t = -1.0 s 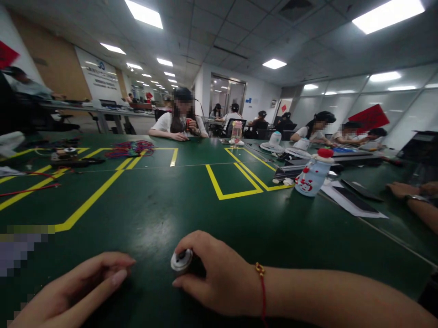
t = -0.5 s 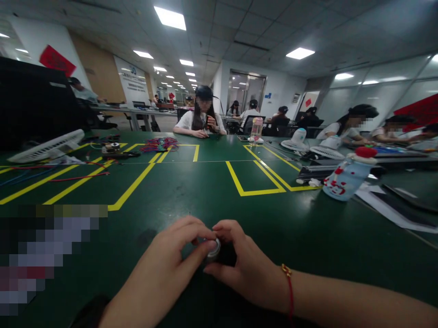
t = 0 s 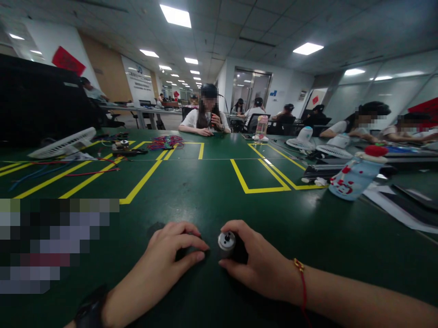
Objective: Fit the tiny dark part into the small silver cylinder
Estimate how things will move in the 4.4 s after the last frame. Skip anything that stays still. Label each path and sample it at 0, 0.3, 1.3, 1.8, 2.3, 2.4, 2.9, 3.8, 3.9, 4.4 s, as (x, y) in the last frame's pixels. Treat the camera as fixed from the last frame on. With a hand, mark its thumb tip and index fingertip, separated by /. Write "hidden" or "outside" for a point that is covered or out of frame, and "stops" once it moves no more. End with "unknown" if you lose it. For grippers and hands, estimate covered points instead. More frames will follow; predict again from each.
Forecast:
small silver cylinder: (227, 244) (276, 220) (321, 216) (321, 216) (321, 216) (321, 216) (321, 216) (239, 239) (219, 244) (217, 247)
tiny dark part: (207, 247) (202, 252) hidden hidden hidden hidden hidden hidden (219, 238) (212, 244)
left hand: (201, 253)/(209, 247) (189, 224)/(192, 213) unknown
right hand: (229, 268)/(224, 232) (273, 230)/(275, 209) (207, 273)/(200, 249) (329, 199)/(323, 189) (330, 208)/(324, 198) (330, 211)/(324, 200) (333, 209)/(328, 197) (248, 251)/(245, 227) (223, 263)/(221, 235) (215, 269)/(220, 233)

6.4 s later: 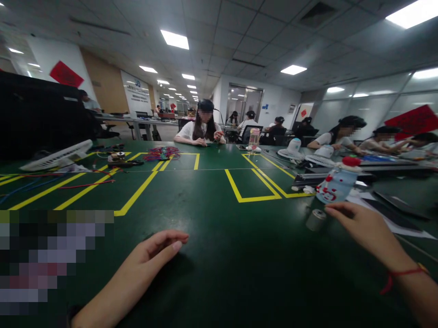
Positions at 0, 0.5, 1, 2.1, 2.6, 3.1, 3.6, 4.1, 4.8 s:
small silver cylinder: (315, 220) (315, 220) (293, 220) (223, 250) (314, 220) (316, 223) (316, 223) (316, 223) (234, 248)
left hand: (182, 239)/(188, 237) (182, 240)/(188, 240) (183, 239)/(188, 241) (203, 261)/(208, 260) (188, 249)/(194, 238) (183, 246)/(189, 240) (187, 246)/(191, 243) (186, 245)/(191, 245) (191, 247)/(198, 244)
right hand: (326, 208)/(326, 208) (321, 212)/(317, 209) (294, 226)/(293, 210) (226, 269)/(220, 240) (310, 222)/(314, 210) (204, 277)/(199, 270) (329, 209)/(325, 202) (323, 217)/(322, 209) (241, 262)/(232, 236)

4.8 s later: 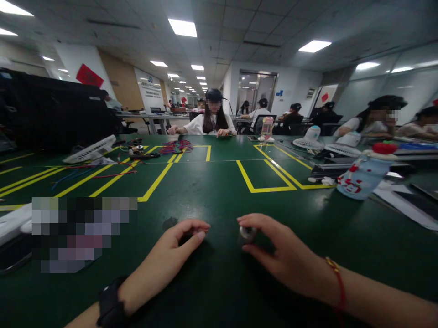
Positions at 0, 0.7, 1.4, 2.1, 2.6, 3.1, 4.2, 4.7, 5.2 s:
small silver cylinder: (247, 234) (231, 237) (320, 206) (331, 211) (331, 211) (331, 211) (231, 231) (295, 202) (340, 207)
left hand: (205, 231)/(212, 229) (226, 222)/(232, 226) (197, 223)/(203, 215) (198, 223)/(201, 218) (200, 224)/(204, 220) (200, 224)/(204, 221) (223, 219)/(227, 222) (188, 233)/(197, 219) (182, 231)/(190, 226)
right hand: (254, 248)/(245, 223) (234, 254)/(232, 222) (315, 210)/(319, 196) (231, 238)/(226, 244) (340, 201)/(343, 203) (339, 202)/(334, 197) (230, 247)/(225, 217) (295, 210)/(296, 191) (275, 227)/(271, 203)

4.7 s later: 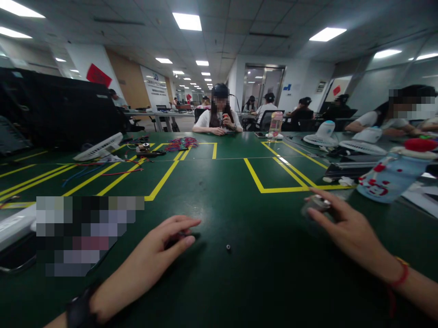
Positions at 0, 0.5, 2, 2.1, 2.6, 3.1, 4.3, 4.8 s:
small silver cylinder: (315, 207) (375, 216) (366, 214) (345, 208) (240, 238) (255, 237) (359, 218) (359, 218)
left hand: (196, 238)/(205, 223) (190, 236)/(198, 229) (192, 237)/(195, 238) (193, 237)/(196, 238) (238, 237)/(245, 238) (224, 251)/(233, 244) (197, 241)/(204, 240) (197, 243)/(205, 242)
right hand: (314, 215)/(314, 193) (292, 233)/(287, 206) (368, 215)/(370, 199) (345, 218)/(343, 199) (241, 256)/(243, 210) (259, 248)/(253, 219) (301, 216)/(296, 211) unknown

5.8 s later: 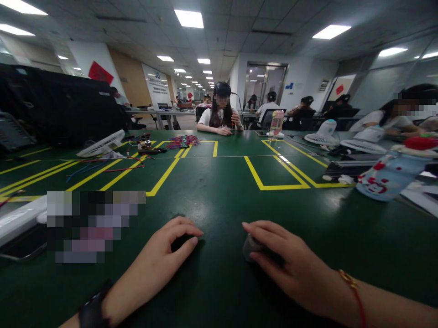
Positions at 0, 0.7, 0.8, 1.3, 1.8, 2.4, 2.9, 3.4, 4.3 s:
small silver cylinder: (252, 247) (240, 239) (241, 240) (257, 240) (345, 208) (345, 208) (345, 208) (306, 217) (236, 234)
left hand: (198, 237)/(204, 237) (238, 232)/(243, 237) (237, 232)/(242, 237) (220, 245)/(229, 239) (196, 231)/(203, 230) (188, 220)/(195, 223) (188, 219)/(196, 222) (191, 222)/(197, 227) (238, 233)/(245, 233)
right hand: (260, 253)/(244, 225) (237, 263)/(235, 225) (237, 263)/(237, 223) (261, 251)/(253, 225) unknown

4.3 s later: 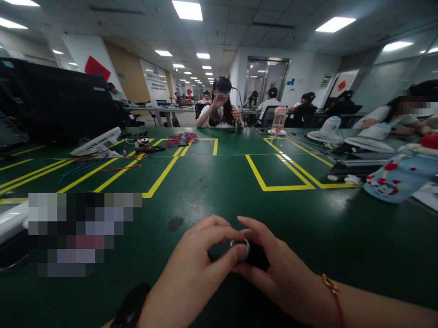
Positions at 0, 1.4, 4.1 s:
small silver cylinder: (240, 250) (392, 223) (330, 226)
left hand: (242, 244)/(250, 244) (195, 232)/(200, 225) (196, 233)/(202, 238)

